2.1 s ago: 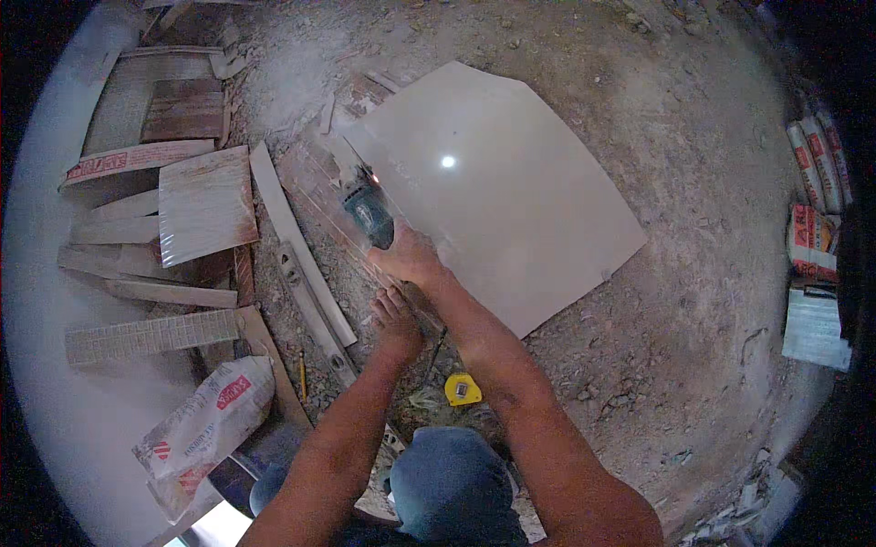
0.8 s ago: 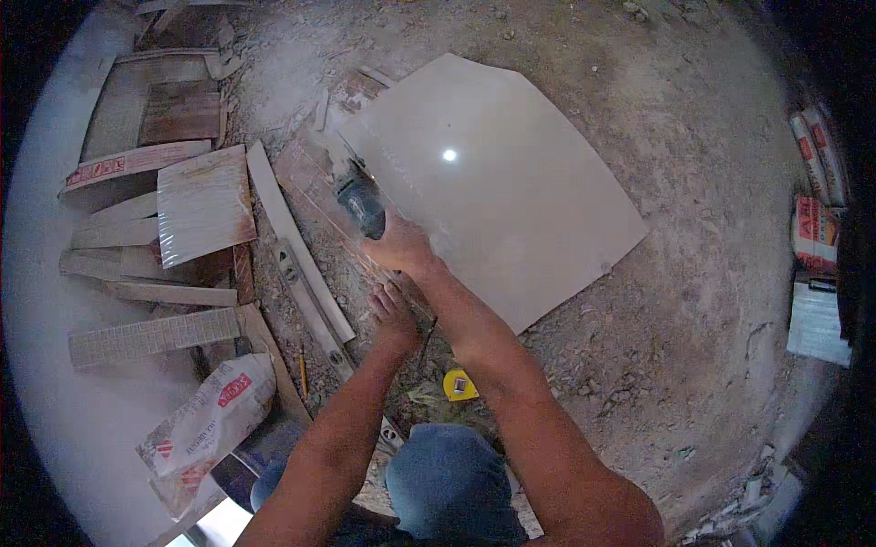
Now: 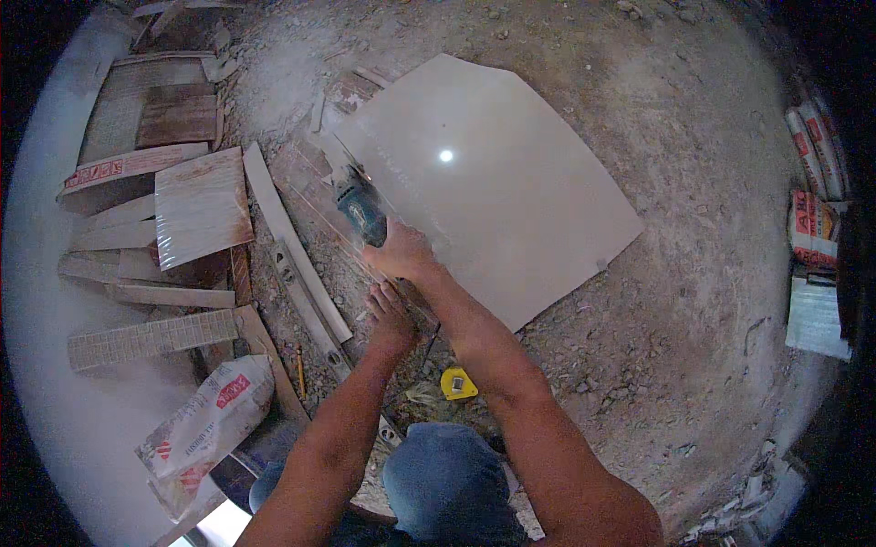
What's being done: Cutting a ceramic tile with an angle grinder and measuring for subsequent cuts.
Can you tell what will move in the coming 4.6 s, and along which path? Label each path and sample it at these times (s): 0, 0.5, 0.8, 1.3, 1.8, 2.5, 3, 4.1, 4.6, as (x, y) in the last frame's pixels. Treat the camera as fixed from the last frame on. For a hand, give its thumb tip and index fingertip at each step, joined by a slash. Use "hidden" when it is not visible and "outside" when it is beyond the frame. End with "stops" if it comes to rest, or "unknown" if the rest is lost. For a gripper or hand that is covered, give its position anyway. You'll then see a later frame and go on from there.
teal angle grinder: (359, 208) (359, 210) (360, 214) (367, 216) (358, 222) (366, 226) (375, 231) (376, 236) (378, 239)
right hand: (369, 250)/(391, 228) (368, 253)/(392, 231) (370, 256)/(391, 232) (372, 259)/(397, 228) (368, 265)/(389, 237) (376, 266)/(397, 240) (382, 269)/(406, 243) (389, 279)/(409, 249) (387, 280)/(411, 252)

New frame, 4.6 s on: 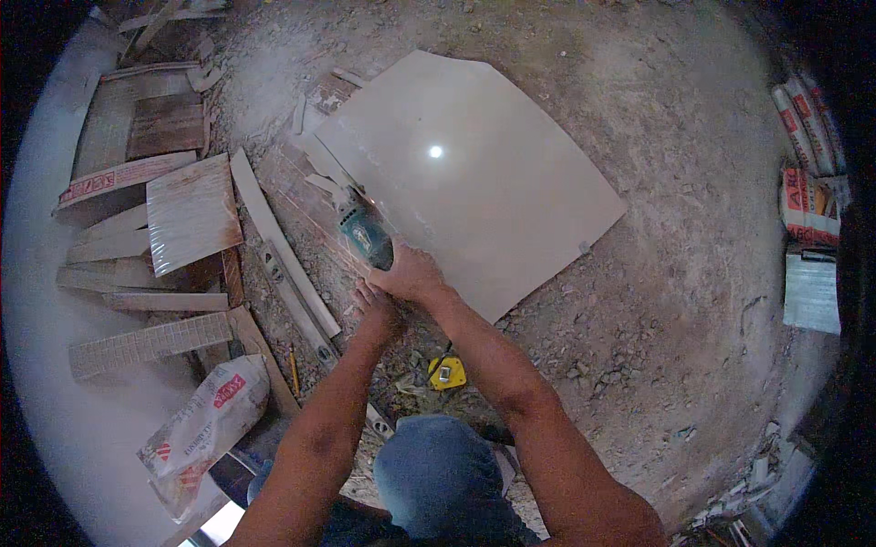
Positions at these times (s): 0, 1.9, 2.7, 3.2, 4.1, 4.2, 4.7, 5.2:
teal angle grinder: (363, 234) (321, 271) (357, 241) (360, 232) stops
left hand: (402, 329)/(369, 282) (335, 304)/(364, 302) (367, 244)/(383, 247) stops
right hand: (373, 273)/(396, 245) (333, 328)/(360, 272) (378, 293)/(399, 260) (374, 284)/(394, 260) stops

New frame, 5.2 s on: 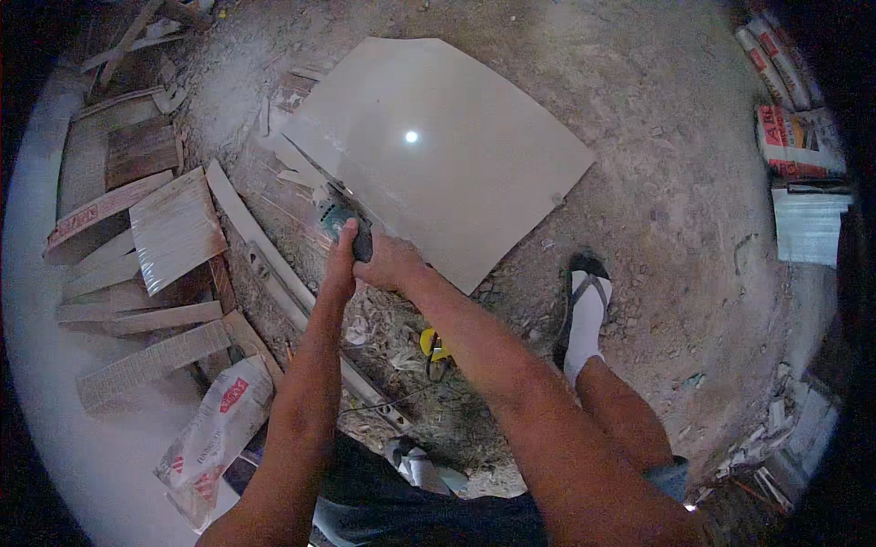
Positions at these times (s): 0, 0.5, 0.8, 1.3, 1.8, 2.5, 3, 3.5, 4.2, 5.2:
teal angle grinder: (338, 219) (338, 220) (340, 219) (340, 221) (343, 225) (345, 229) (348, 230) (352, 235) (355, 235) (360, 239)
left hand: (347, 223)/(363, 226) (349, 223)/(364, 228) (350, 223)/(365, 226) (351, 224)/(365, 228) (351, 227)/(366, 232) (352, 230)/(370, 234) (357, 233)/(373, 238) (362, 236)/(377, 242) (365, 238)/(379, 242) (369, 240)/(383, 246)
right hand: (356, 267)/(377, 241) (357, 270)/(379, 243) (356, 265)/(378, 245) (361, 272)/(382, 239) (360, 270)/(381, 247) (365, 277)/(385, 247) (367, 279)/(390, 247) (373, 284)/(394, 252) (378, 283)/(396, 252) (380, 286)/(399, 258)

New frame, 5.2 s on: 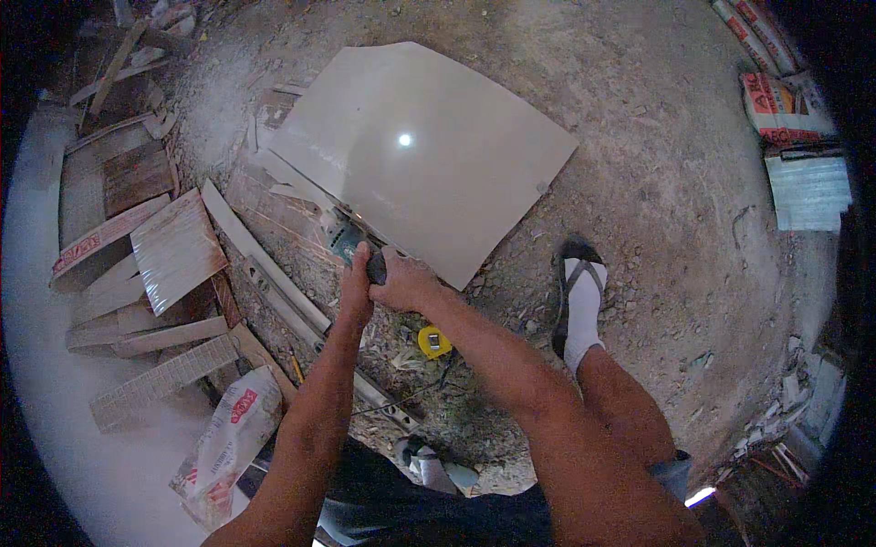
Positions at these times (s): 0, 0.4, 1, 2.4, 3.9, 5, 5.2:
teal angle grinder: (350, 245) (353, 244) (354, 249) (360, 254) (370, 258) (375, 266) (377, 267)
left hand: (359, 245)/(374, 250) (362, 245)/(379, 253) (363, 248)/(382, 255) (368, 255)/(385, 260) (378, 257)/(393, 267) (382, 261)/(398, 270) (388, 264)/(401, 276)
right hand: (373, 289)/(390, 260) (376, 287)/(391, 260) (378, 293)/(392, 265) (384, 299)/(399, 270) (392, 308)/(408, 271) (399, 313)/(416, 280) (403, 315)/(418, 282)

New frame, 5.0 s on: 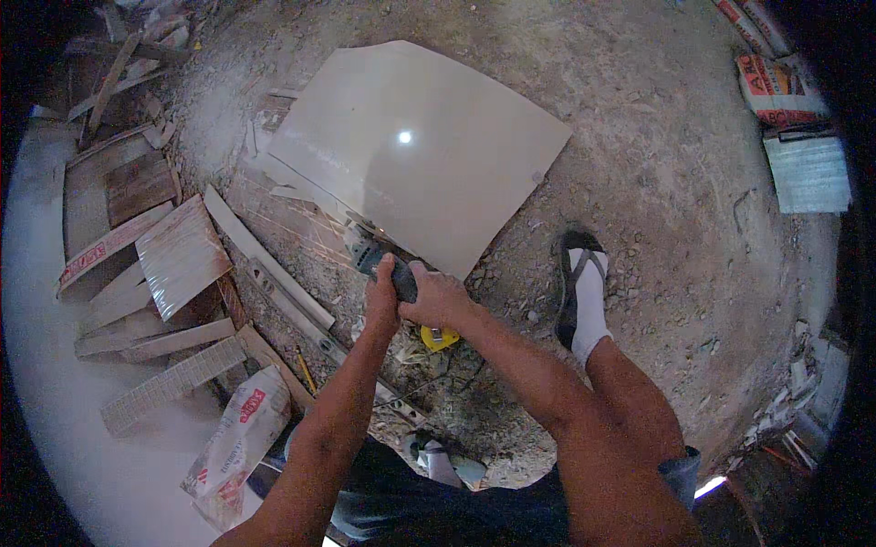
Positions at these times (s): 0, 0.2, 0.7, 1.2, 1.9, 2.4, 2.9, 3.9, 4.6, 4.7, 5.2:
teal angle grinder: (378, 263) (380, 263) (386, 266) (383, 267) (386, 268) (391, 268) (395, 268) (400, 273) stops
left hand: (384, 258)/(401, 266) (390, 260)/(404, 271) (390, 261)/(406, 271) (391, 261)/(409, 273) (393, 264)/(412, 278) (397, 264)/(415, 277) (403, 266)/(419, 281) (408, 269)/(422, 283) (415, 270)/(427, 283) (416, 270)/(426, 283) (414, 270)/(431, 289)
right hand: (402, 308)/(418, 275) (407, 309)/(421, 276) (410, 313)/(425, 274) (409, 314)/(423, 278) (414, 315)/(427, 274) (414, 313)/(429, 276) (420, 317)/(433, 270) (423, 321)/(436, 281) (429, 321)/(444, 278) stops

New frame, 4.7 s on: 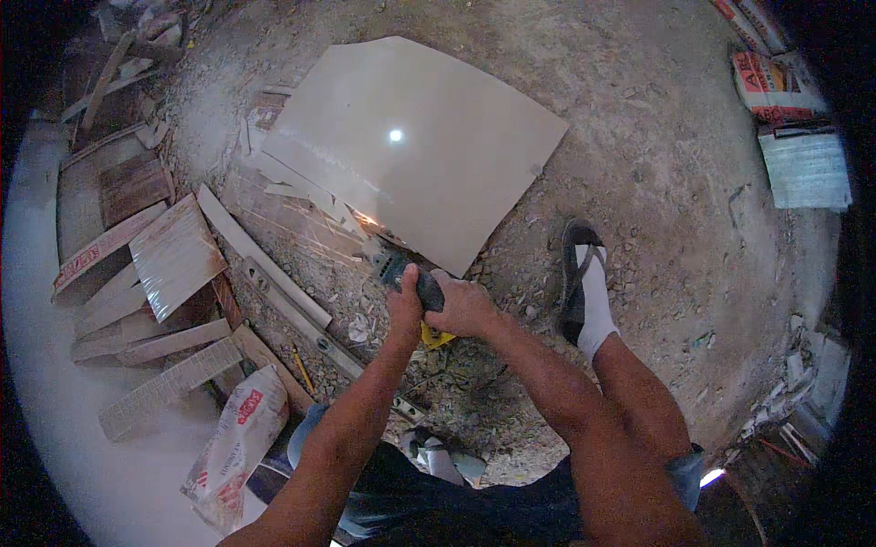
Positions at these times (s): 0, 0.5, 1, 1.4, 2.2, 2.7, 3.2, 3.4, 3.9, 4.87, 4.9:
teal angle grinder: (400, 271) (399, 273) (403, 274) (399, 276) (411, 275) stops
left hand: (410, 267)/(420, 280) (408, 267)/(425, 286) (414, 271)/(428, 291) (407, 272)/(424, 288) (424, 268)/(432, 292) (422, 272)/(430, 293) (422, 272)/(431, 294) stops

